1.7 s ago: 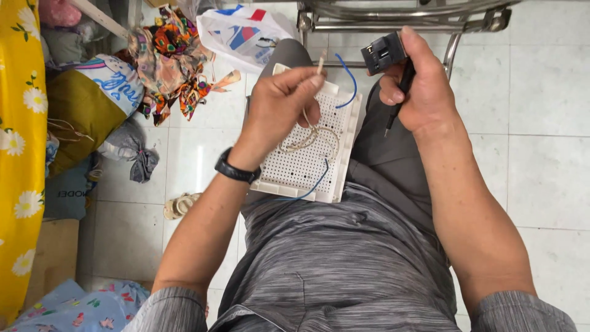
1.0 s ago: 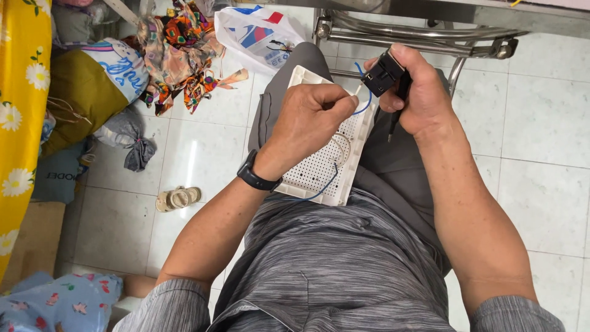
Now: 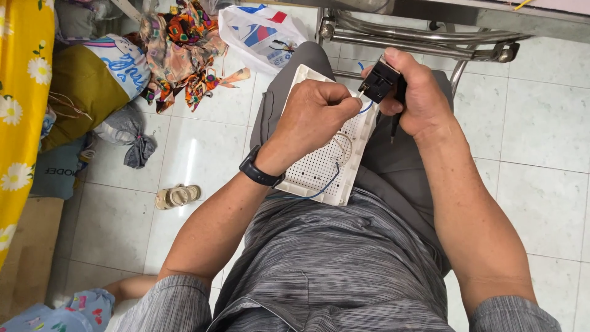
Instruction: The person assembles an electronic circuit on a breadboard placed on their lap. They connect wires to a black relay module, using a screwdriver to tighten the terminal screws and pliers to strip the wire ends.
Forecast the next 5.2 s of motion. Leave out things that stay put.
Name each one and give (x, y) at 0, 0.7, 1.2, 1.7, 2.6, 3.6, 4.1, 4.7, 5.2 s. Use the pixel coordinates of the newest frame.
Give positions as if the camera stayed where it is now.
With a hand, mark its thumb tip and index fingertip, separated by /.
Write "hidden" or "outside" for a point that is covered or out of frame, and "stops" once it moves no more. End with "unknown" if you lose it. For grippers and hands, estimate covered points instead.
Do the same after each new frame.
black relay module: (380, 81) (383, 83) (408, 50) outside hidden hidden outside outside (392, 86)
black screwdriver with blue cap: (398, 104) (403, 107) (426, 89) (419, 105) (407, 137) (415, 102) (399, 111) outside (435, 78)
white wire with stripped tip: (344, 142) (343, 141) (338, 137) (334, 133) (339, 140) (333, 135) (343, 129) (347, 116) (365, 91)
left hand: (351, 104)/(326, 118) (356, 103)/(350, 112) (350, 98)/(354, 94) (349, 92)/(355, 81) (356, 120)/(371, 117) (359, 113)/(374, 110) (360, 109)/(375, 106) (355, 103)/(360, 102) (360, 96)/(364, 93)
right hand: (389, 51)/(380, 71) (393, 51)/(375, 70) (439, 18)/(415, 45) outside (379, 116)/(372, 91) (377, 96)/(378, 122) (372, 104)/(370, 119) outside (396, 103)/(390, 74)

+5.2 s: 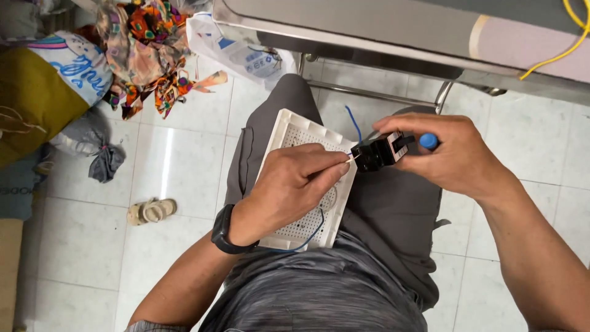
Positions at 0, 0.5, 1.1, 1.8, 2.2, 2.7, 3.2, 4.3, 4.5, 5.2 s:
black relay module: (380, 151) (378, 150) (376, 153) (386, 153) (396, 160) (405, 163) (405, 168) (395, 169) (384, 171) (401, 194)
black screwdriver with blue cap: (426, 141) (423, 138) (422, 146) (438, 160) (438, 184) (426, 195) (424, 201) (419, 204) (416, 199) (434, 205)
white wire with stripped tip: (351, 159) (351, 159) (348, 163) (364, 172) (376, 195) (383, 200) (388, 199) (374, 184) (365, 179) (373, 185)
left hand: (346, 167)/(349, 159) (342, 163)/(320, 184) (340, 164)/(319, 187) (355, 173)/(344, 193) (370, 197)/(369, 198) (375, 203)/(372, 205) (380, 200)/(373, 206) (364, 186)/(360, 194) (356, 179)/(347, 192) (369, 180)/(374, 175)
right hand: (384, 161)/(378, 132) (386, 153)/(376, 132) (382, 152)/(377, 134) (388, 151)/(397, 138) (395, 157)/(413, 149) (418, 170)/(431, 160) (424, 170)/(432, 168) (420, 164)/(418, 173) (411, 169)/(404, 167) (405, 200)/(410, 175)

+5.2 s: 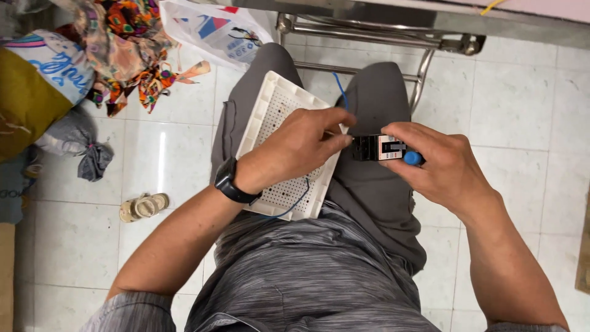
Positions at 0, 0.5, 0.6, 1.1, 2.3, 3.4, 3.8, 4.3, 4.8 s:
black relay module: (378, 148) (388, 162) (390, 163) (389, 162) (380, 161) (377, 161) (375, 159) (374, 159) (369, 160)
black screwdriver with blue cap: (412, 158) (416, 170) (418, 173) (420, 173) (422, 146) (408, 148) (403, 148) (397, 149) (391, 149)
white wire with stripped tip: (348, 139) (318, 152) (312, 154) (282, 166) stops
left hand: (346, 137)/(351, 134) (362, 156)/(360, 158) (365, 156)/(356, 162) (380, 178)/(382, 142) (374, 173)/(378, 149) (373, 172)/(377, 150) (373, 169)/(374, 155) (371, 171)/(376, 148) (368, 168)/(362, 161)
right hand: (385, 158)/(387, 130) (396, 173)/(397, 146) (400, 175)/(399, 148) (401, 174)/(402, 145) (422, 151)/(402, 136) (385, 144)/(429, 147) (389, 149)/(416, 144) (384, 149)/(423, 153) (371, 147)/(418, 152)

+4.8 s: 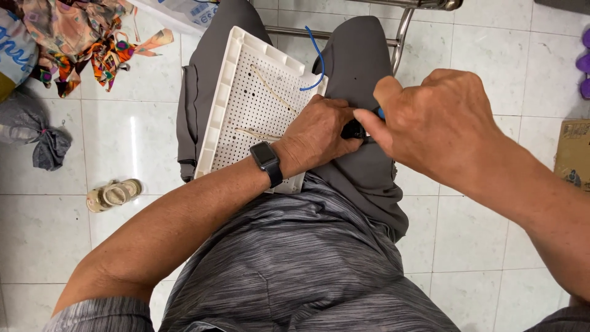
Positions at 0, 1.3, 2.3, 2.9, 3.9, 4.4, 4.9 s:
black relay module: (355, 129) (384, 108) (312, 117) (327, 146) hidden hidden (328, 169)
black screwdriver with blue cap: (379, 113) (461, 163) (355, 111) (379, 159) hidden hidden (372, 187)
white perforated board: (258, 110) (258, 110) (263, 126) (310, 105) (291, 109) stops
short blue wire: (321, 61) (321, 61) (321, 61) (321, 61) (372, 93) (386, 101) (397, 98)
left hand: (354, 138)/(348, 130) (377, 130)/(366, 101) (249, 70)/(255, 31) (327, 25)/(325, 9) (383, 87)/(393, 87) (379, 93)/(390, 79) (394, 96)/(403, 86)
right hand: (358, 112)/(407, 115) (532, 116)/(481, 105) (311, 127)/(316, 83) (336, 158)/(368, 104) outside outside outside

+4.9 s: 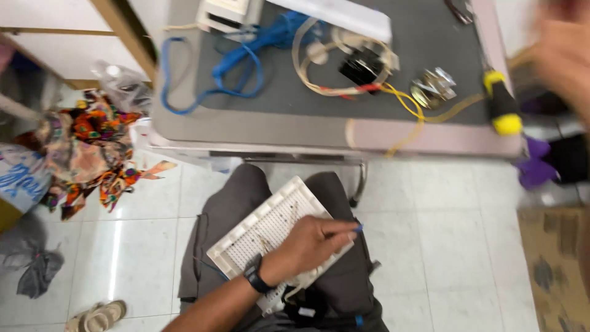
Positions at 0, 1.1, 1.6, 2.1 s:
red-handled pliers: (558, 11) hidden hidden outside
left hand: (352, 238)/(358, 227) (354, 242)/(358, 239) (354, 242)/(360, 239) (351, 243)/(350, 250)

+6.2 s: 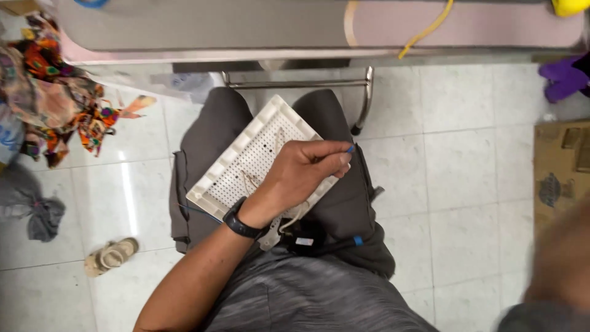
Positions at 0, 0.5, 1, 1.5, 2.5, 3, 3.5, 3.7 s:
short blue wire: (350, 150) (359, 156) (360, 163) (357, 163) (360, 156) (350, 146) (345, 135) (348, 142)
red-handled pliers: hidden (379, 181) (381, 176) (376, 172) (377, 172) (563, 60) hidden hidden
left hand: (346, 159)/(351, 145) (356, 164)/(360, 155) (358, 171)/(365, 161) (357, 169)/(363, 163) (352, 162)/(361, 153) (350, 152)/(356, 150) (343, 145)/(349, 138) (347, 150)/(354, 151)
right hand: outside/(561, 108) (373, 191)/(375, 161) (380, 186)/(380, 168) (365, 176)/(374, 184) (369, 181)/(373, 179) (548, 42)/(543, 53) unknown

